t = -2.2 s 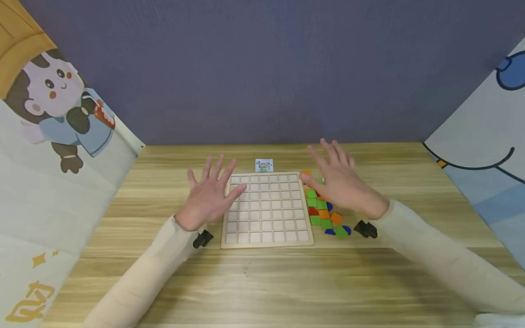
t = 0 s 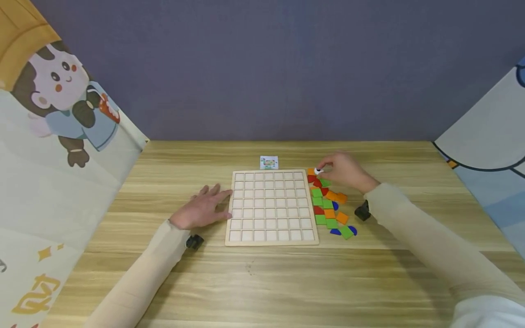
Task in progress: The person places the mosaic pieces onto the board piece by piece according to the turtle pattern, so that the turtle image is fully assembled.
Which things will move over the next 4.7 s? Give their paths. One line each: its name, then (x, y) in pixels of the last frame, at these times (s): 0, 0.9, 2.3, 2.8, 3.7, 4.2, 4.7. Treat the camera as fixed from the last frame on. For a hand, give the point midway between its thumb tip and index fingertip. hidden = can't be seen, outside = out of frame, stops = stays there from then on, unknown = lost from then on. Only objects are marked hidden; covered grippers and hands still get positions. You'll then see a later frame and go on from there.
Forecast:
white eye tile: (318, 170) (241, 183) stops
green square tile: (325, 182) (325, 182) (325, 182) (325, 185) (310, 173) (259, 186) (241, 190)
right hand: (320, 175) (242, 185) (319, 178) (333, 188) (316, 178) (263, 189) (245, 193)

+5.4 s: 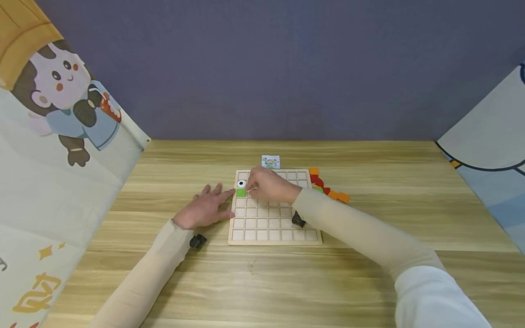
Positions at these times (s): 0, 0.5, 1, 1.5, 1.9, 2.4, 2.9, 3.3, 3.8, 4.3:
red quarter-circle tile: (319, 182) (319, 182) (324, 183) (326, 182) (317, 176) (271, 182) (250, 185) stops
right hand: (250, 193) (306, 178) (328, 187) (328, 185) (318, 182) (271, 188) (250, 188) (250, 189) (266, 175) (312, 176)

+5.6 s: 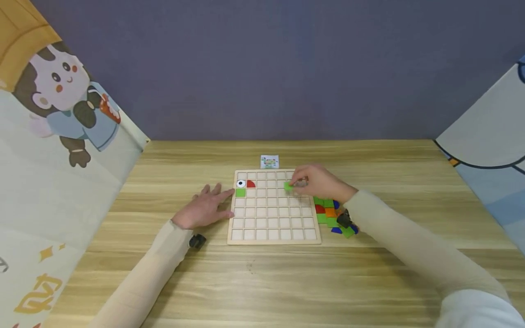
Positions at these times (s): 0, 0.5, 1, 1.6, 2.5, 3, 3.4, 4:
green square tile: (290, 188) (252, 192) stops
green square tile: (318, 201) (318, 201) (318, 201) (318, 201) (318, 201) (319, 198) (318, 198) (308, 198)
right hand: (294, 191) (255, 195) (254, 197) (283, 182) (326, 204) (326, 204) (324, 204) (312, 204)

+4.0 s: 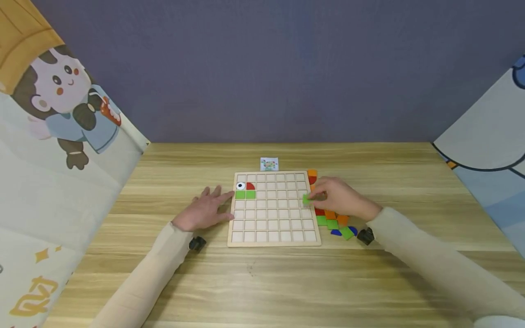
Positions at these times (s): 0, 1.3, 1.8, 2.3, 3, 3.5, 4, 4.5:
green square tile: (307, 200) (249, 204) stops
red quarter-circle tile: (324, 190) (324, 190) (324, 190) (324, 194) (324, 190) (324, 190) (311, 191) (269, 210)
right hand: (311, 206) (253, 209) (265, 200) (322, 191) (326, 194) (325, 195) (310, 195) (268, 214)

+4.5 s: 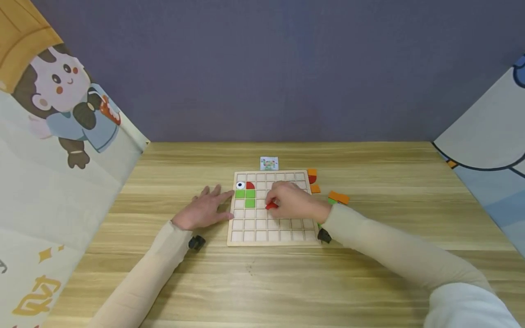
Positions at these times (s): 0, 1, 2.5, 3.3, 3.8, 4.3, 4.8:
red quarter-circle tile: (272, 206) (252, 211) stops
right hand: (270, 210) (252, 217) (315, 177) (321, 178) (323, 177) (319, 179) (317, 176)

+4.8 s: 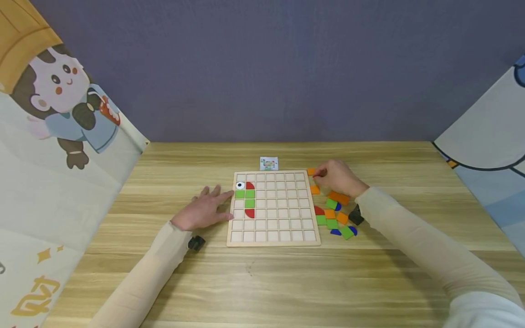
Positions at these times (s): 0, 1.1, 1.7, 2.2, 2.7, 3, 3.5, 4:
red quarter-circle tile: (318, 176) (267, 193) (262, 195) stops
right hand: (317, 180) (266, 192) (262, 194) (264, 195) (295, 186) (311, 180) (315, 176) (316, 175)

